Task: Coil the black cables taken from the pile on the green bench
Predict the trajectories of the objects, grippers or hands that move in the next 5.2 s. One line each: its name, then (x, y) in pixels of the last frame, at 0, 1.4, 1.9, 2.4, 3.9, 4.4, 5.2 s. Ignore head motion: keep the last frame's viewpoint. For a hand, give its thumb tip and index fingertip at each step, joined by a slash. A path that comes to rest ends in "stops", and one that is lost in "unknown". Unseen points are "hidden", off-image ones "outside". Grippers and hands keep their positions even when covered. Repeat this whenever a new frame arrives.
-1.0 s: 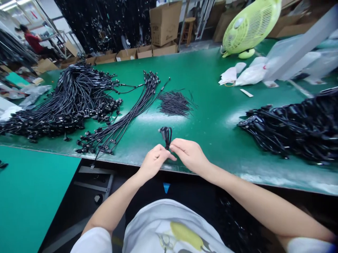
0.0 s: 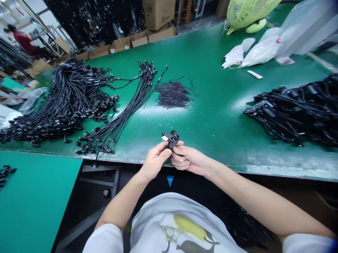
black cable: (172, 141) (268, 125) hidden hidden hidden hidden hidden
black cable: hidden hidden hidden hidden hidden (174, 93) (166, 137)
left hand: (172, 149)/(179, 145) (188, 161)/(192, 152) (123, 130)/(125, 125) (124, 114)/(124, 115) (115, 121)/(120, 125) (83, 124)/(83, 130) (143, 150)/(152, 158)
right hand: (171, 147)/(180, 158) (268, 118)/(251, 123) unknown

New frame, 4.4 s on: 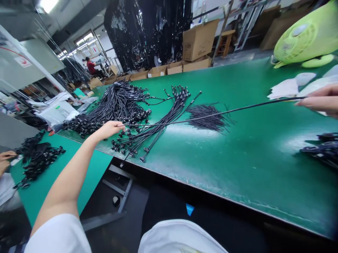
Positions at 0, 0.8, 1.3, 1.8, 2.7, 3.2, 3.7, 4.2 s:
black cable: (211, 115) (201, 152) (196, 164) (202, 159) (214, 169) (216, 182) (204, 176) (207, 161)
left hand: (127, 127)/(125, 131) (181, 157)/(186, 167) (189, 152)/(194, 157) (192, 150)/(200, 163) (210, 185)/(210, 180) (220, 182)/(219, 192) (204, 173)/(201, 181) (202, 166)/(199, 174)

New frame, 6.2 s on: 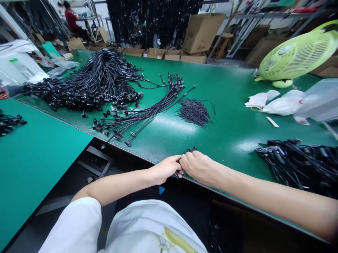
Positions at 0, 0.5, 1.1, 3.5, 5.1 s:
black cable: (183, 164) (187, 160) (181, 173) hidden hidden
left hand: (184, 167)/(188, 165) (184, 147)/(192, 155) (189, 156)/(192, 176) (116, 111)/(116, 111) (71, 128)/(80, 136)
right hand: (187, 162)/(189, 167) (186, 153)/(189, 164) (182, 161)/(185, 170) (230, 130)/(226, 130) (233, 62)/(224, 60)

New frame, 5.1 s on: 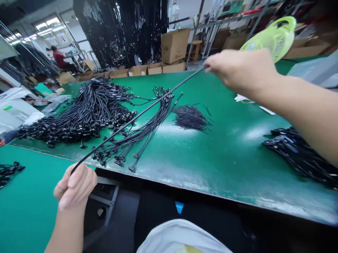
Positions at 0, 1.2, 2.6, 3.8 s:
black cable: (145, 111) (195, 166) (213, 193) (193, 164)
left hand: (70, 176)/(80, 180) (194, 173)/(195, 175) (214, 191)/(214, 201) (188, 165)/(188, 174)
right hand: (212, 75)/(204, 75) (202, 179)/(200, 182) (214, 152)/(208, 159) (207, 130)/(205, 133)

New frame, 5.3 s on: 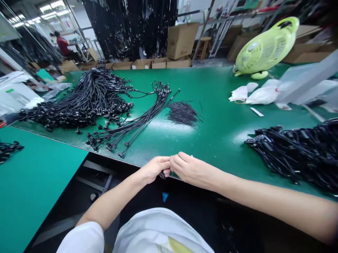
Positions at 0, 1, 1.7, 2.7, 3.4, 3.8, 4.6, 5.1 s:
black cable: (165, 172) (166, 166) (175, 150) hidden hidden hidden hidden hidden
black cable: hidden hidden hidden hidden hidden hidden (133, 93) (155, 142)
left hand: (178, 164)/(172, 168) (167, 155)/(175, 161) (174, 155)/(181, 150) (166, 159)/(169, 158) (130, 129)/(129, 127) (134, 135)/(133, 139) (88, 133)/(89, 141) (148, 152)/(156, 153)
right hand: (178, 168)/(175, 169) (172, 161)/(173, 169) (173, 154)/(177, 167) unknown

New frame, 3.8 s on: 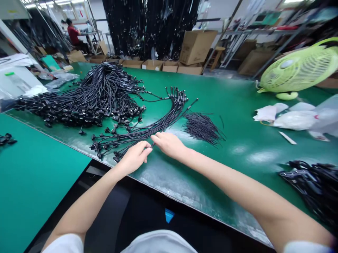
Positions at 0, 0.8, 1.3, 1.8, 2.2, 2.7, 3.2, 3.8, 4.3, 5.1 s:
black cable: hidden (163, 101) (183, 166) (167, 145) (198, 181) (196, 184) (207, 213) (212, 212) (228, 214) (185, 170)
left hand: (150, 148)/(149, 153) (97, 142)/(97, 153) (174, 181)/(181, 180) (148, 153)/(155, 152) (192, 182)/(192, 189) (193, 187)/(190, 190) (208, 202)/(205, 208) (212, 196)/(215, 213) (222, 198)/(226, 213) (182, 163)/(189, 171)

